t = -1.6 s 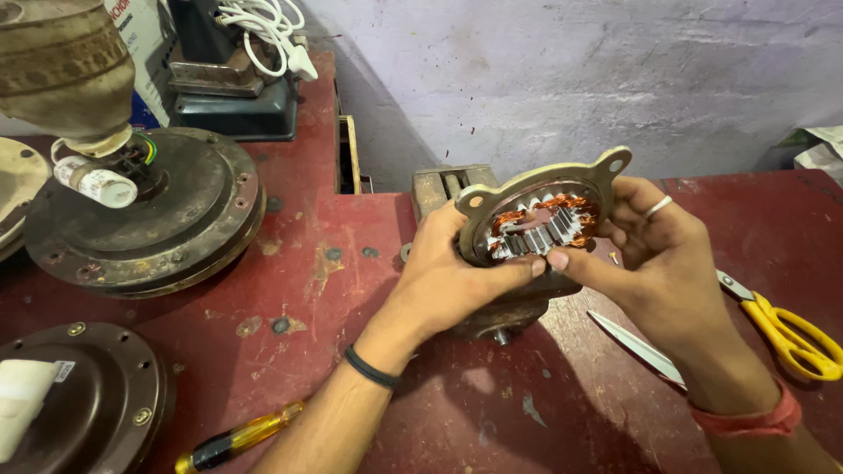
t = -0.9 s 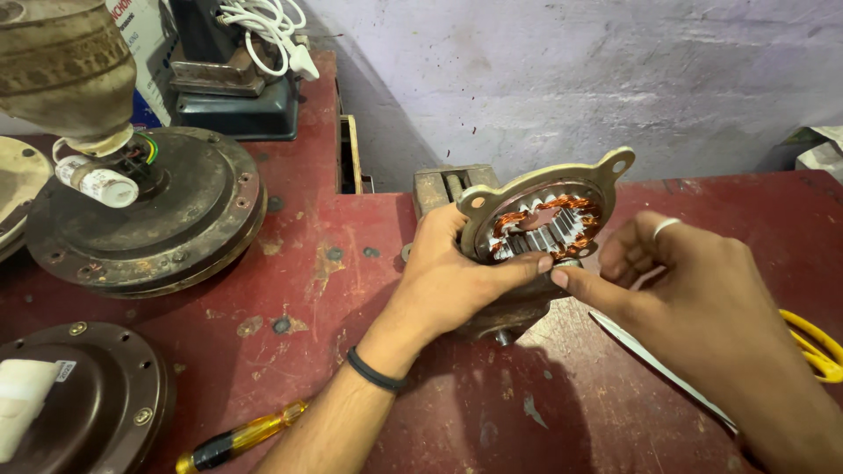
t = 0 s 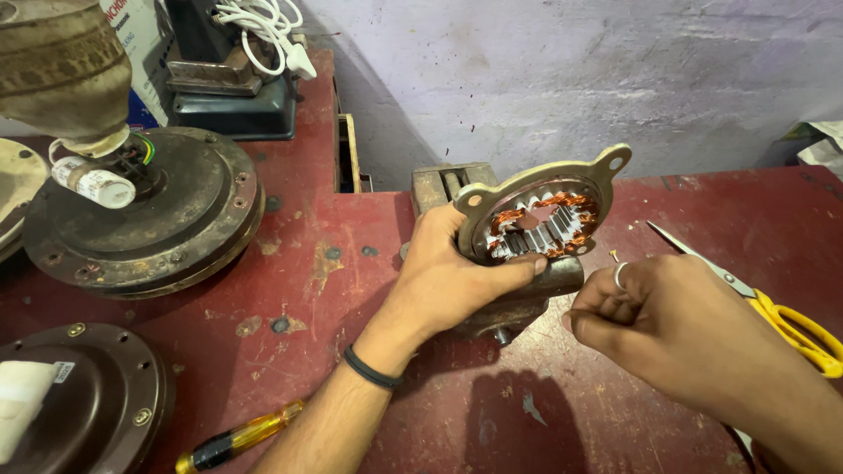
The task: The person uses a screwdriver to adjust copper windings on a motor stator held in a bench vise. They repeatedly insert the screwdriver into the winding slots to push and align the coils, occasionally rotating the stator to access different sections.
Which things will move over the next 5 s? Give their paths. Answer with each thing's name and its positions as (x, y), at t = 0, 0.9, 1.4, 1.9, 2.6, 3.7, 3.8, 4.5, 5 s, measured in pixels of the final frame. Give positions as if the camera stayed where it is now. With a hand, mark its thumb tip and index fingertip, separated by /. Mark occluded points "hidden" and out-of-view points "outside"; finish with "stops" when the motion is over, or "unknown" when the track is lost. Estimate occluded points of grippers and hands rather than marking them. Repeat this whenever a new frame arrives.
yellow screwdriver with black tape: (270, 424) (270, 424) (270, 424) (270, 424) (270, 424) (270, 424) (270, 424) (270, 424) outside
left hand: (541, 267)/(534, 225) (542, 264)/(536, 227) (538, 265)/(532, 226) (534, 261)/(522, 214) (517, 232)/(525, 193) (529, 273)/(503, 194) (528, 280)/(505, 203) (421, 322)/(388, 262) (491, 384)/(492, 385)
right hand: (576, 323)/(606, 340) (564, 253)/(578, 183) (560, 254)/(581, 176) (552, 258)/(569, 183) (554, 257)/(567, 180) (563, 259)/(575, 186) (564, 261)/(574, 200) (672, 287)/(671, 262) outside

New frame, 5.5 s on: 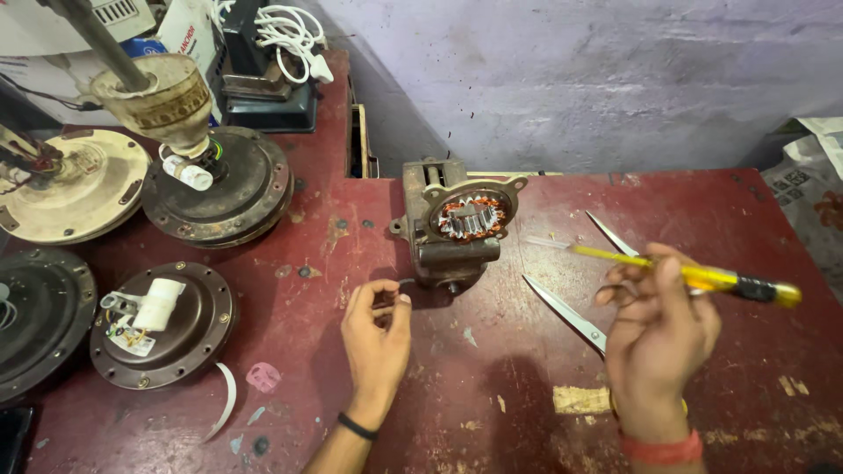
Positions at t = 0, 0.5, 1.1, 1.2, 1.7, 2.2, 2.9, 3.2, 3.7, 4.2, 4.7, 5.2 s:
yellow screwdriver with black tape: (665, 267) (558, 285) (538, 283) (531, 279) (515, 275) (517, 271) (551, 298) (499, 305) stops
left hand: (402, 291)/(398, 287) (438, 306)/(429, 301) (445, 304)/(431, 295) (444, 302)/(419, 290) (448, 297)/(411, 235) (451, 284)/(413, 239) (413, 272)/(412, 230) (409, 272)/(412, 232) (449, 213)/(445, 167) (459, 179)/(478, 179) (451, 186)/(476, 185) (444, 192)/(471, 191)
right hand: (669, 271)/(652, 257) (577, 277)/(560, 279) (554, 270)/(540, 278) (546, 265)/(532, 275) (515, 269)/(512, 273) (492, 272)/(498, 263) (537, 295)/(557, 291) (468, 296)/(462, 303) (447, 287)/(453, 296) (446, 288)/(445, 293) (444, 287)/(445, 298) (438, 294)/(445, 301)

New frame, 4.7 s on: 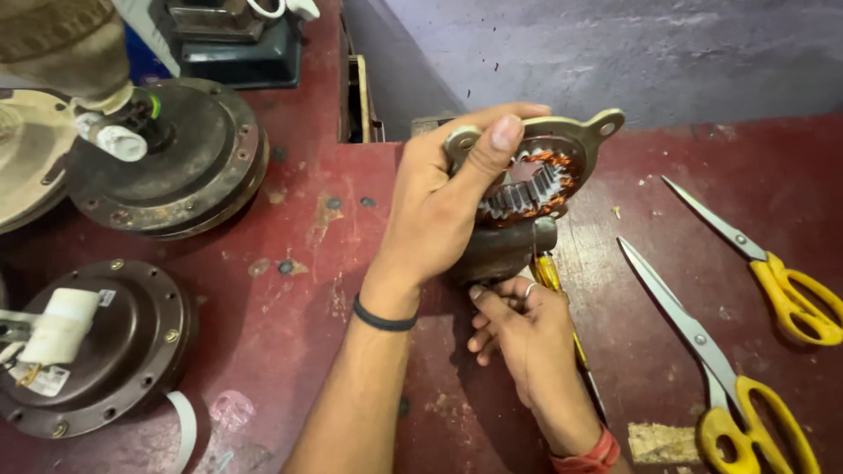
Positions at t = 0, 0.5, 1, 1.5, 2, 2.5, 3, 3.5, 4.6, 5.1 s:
motor stator with copper windings: (523, 174) (522, 180) (515, 186) stops
left hand: (513, 122)/(545, 129) (503, 131)/(541, 137) (498, 143)/(533, 134) (494, 145)/(530, 139) (483, 136)/(519, 149) (482, 133)/(521, 140) (493, 136)/(526, 144) stops

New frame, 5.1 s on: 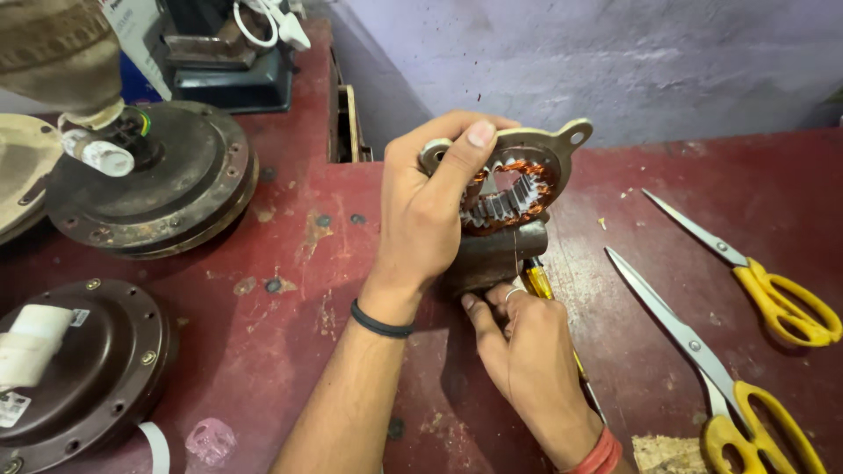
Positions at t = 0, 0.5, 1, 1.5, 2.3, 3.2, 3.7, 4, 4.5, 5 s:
yellow screwdriver with black tape: (561, 329) (561, 329) (561, 334) (558, 289) (513, 273) (563, 289) (558, 304) (616, 321) stops
large yellow-handled scissors: (707, 366) (707, 366) (707, 366) (707, 366) (707, 366) (707, 366) (735, 412) (736, 441) stops
bench vise screw: (478, 295) (477, 303) (475, 308) (475, 308) (475, 308) (477, 294) (477, 299) (477, 299) (472, 303) (469, 309)
left hand: (485, 122)/(520, 135) (492, 127)/(524, 138) stops
right hand: (473, 298)/(484, 312) (474, 307)/(486, 314) (541, 302)/(558, 270) (570, 258)/(565, 239) (513, 269)/(519, 216) (599, 272)/(619, 272) (582, 296)/(577, 282) (529, 304)/(540, 297) (465, 302)/(481, 305) (610, 299)/(617, 264)

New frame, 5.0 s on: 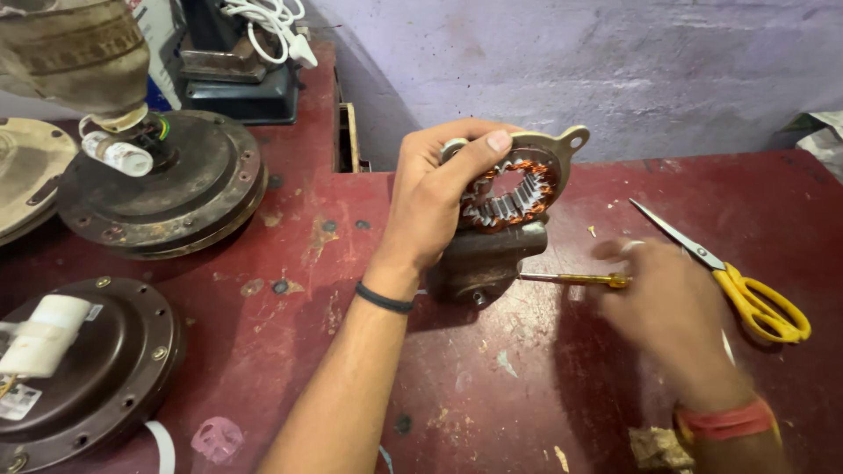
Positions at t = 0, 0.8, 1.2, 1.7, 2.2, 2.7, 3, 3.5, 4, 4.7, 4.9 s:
yellow screwdriver with black tape: (606, 279) (583, 314) (507, 268) (513, 312) (410, 325) (454, 281) (507, 257) (561, 228) (559, 231) (579, 233) (588, 235)
left hand: (501, 134)/(526, 142) (499, 138)/(519, 141) (498, 138)/(521, 141) (496, 141)/(523, 144) (502, 148)/(526, 150) (505, 149)/(527, 138) (500, 152)/(523, 152) (517, 155)/(524, 139) stops
right hand: (601, 297)/(606, 264) (636, 320)/(641, 282) (565, 262)/(580, 198) (481, 292)/(513, 228) (427, 320)/(387, 274) (440, 279)/(434, 232) (498, 240)/(517, 188) (542, 210)/(594, 181) (547, 214)/(615, 167) (601, 198)/(653, 166) (611, 200)/(666, 173)

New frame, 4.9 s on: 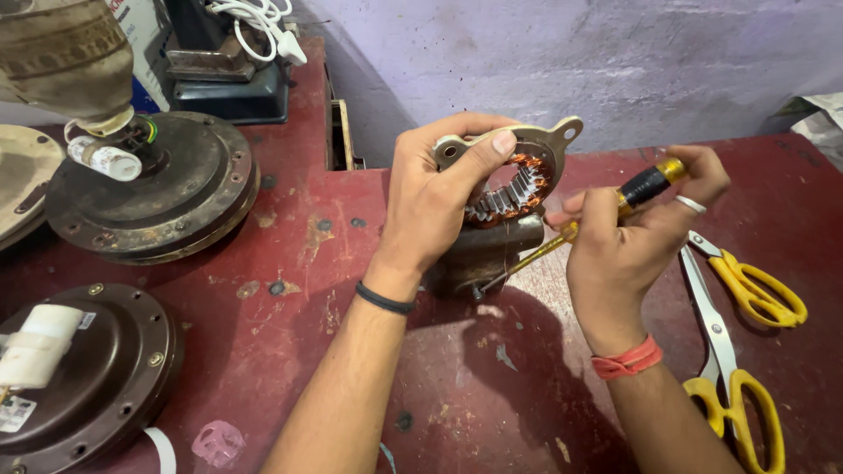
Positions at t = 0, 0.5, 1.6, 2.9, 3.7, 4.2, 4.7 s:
yellow screwdriver with black tape: (580, 225) (582, 228) (581, 249) (692, 205) (648, 368) stops
left hand: (506, 138)/(520, 136) (502, 249)/(504, 131) (475, 273)/(506, 195) (500, 227)/(495, 179) (506, 217)/(499, 181) (496, 215)/(493, 177) (495, 218)/(486, 177)
right hand: (605, 188)/(660, 158) (628, 179)/(650, 162) (631, 214)/(600, 196) (746, 158)/(749, 140) (575, 209)/(572, 160) (515, 215)/(516, 150) (513, 216)/(517, 151)

